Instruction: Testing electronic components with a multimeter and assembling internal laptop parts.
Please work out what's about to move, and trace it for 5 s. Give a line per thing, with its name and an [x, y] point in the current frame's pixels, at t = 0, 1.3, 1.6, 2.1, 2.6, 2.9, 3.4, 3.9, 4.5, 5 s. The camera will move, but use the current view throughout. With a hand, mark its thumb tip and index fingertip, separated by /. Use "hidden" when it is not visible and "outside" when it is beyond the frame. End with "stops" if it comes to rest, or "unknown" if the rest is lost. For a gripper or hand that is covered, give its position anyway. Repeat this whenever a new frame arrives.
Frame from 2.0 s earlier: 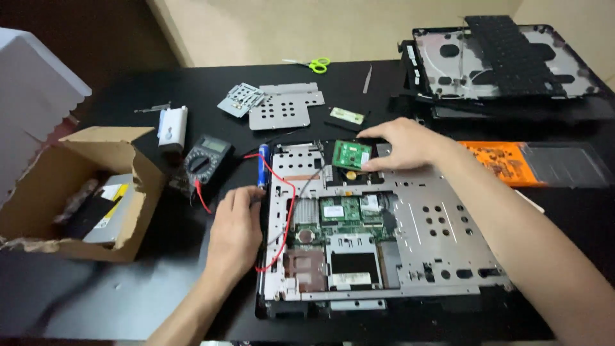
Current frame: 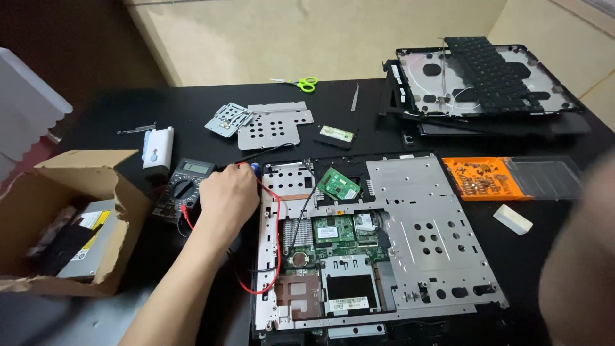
small green circuit board: [338, 185] [332, 181] [340, 174] [341, 128] [339, 128] [339, 123] [345, 168] [355, 182] [353, 166] [353, 182]
blue and gray screwdriver: [255, 171] [234, 142] [221, 154] [210, 117] [257, 46] [266, 54] [299, 138] [296, 163] stops
left hand: [245, 180]/[239, 179] [235, 156]/[189, 137] [204, 149]/[169, 148] [226, 117]/[133, 84] [275, 57]/[218, 18] [280, 63]/[227, 21] [306, 148]/[310, 132] [279, 186]/[288, 167] [274, 182]/[286, 169] [279, 185]/[286, 171]
right hand: [562, 116]/[573, 24] [322, 193]/[320, 151] [340, 191]/[335, 164] [341, 125]/[314, 131] [348, 120]/[317, 133] [350, 120]/[322, 132] [344, 183]/[333, 153] [351, 199]/[345, 167] [355, 177]/[355, 172] [359, 197]/[350, 175]

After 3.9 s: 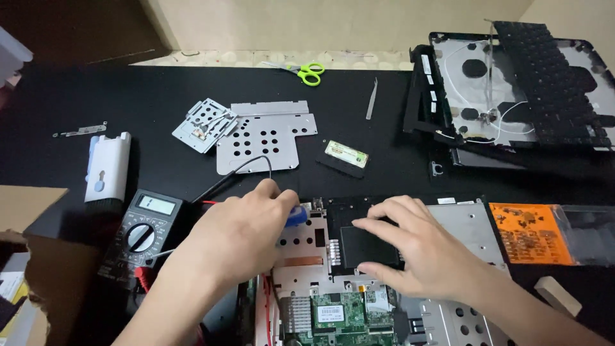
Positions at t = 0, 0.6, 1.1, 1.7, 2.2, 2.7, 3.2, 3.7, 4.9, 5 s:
small green circuit board: [369, 246] [370, 234] [367, 248] [365, 249] [370, 248] [348, 249] [348, 247] [349, 248] [348, 253] [347, 253]
blue and gray screwdriver: [291, 217] [291, 216] [291, 220] [292, 221] [291, 220] [269, 212] [326, 238] [320, 232] [313, 231] [312, 232]
left hand: [267, 250]/[281, 218] [260, 245]/[278, 222] [267, 249]/[278, 224] [264, 250]/[278, 226] [276, 259]/[278, 223] [247, 257]/[263, 214] [318, 268]/[316, 242] [318, 274]/[322, 224] [324, 262]/[323, 226] [325, 261]/[324, 228]
right hand: [362, 269]/[357, 223] [372, 250]/[373, 248] [373, 271]/[364, 241] [373, 267]/[365, 250] [380, 270]/[367, 248] [373, 228]/[352, 212] [362, 258]/[351, 230] [365, 268]/[352, 232] [360, 257]/[351, 238] [360, 257]/[355, 238]

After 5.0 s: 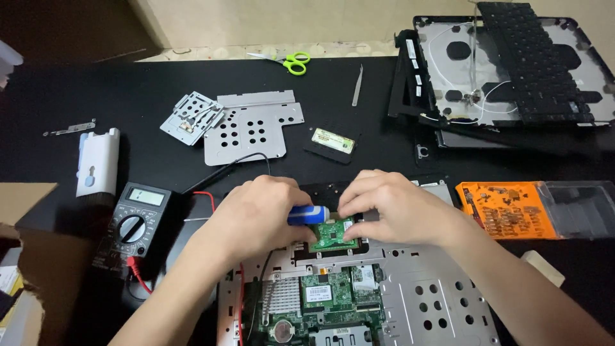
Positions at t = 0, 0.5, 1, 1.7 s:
right hand: [345, 237]/[340, 220] [356, 246]/[352, 235] [345, 227]/[344, 181] [338, 226]/[339, 180]

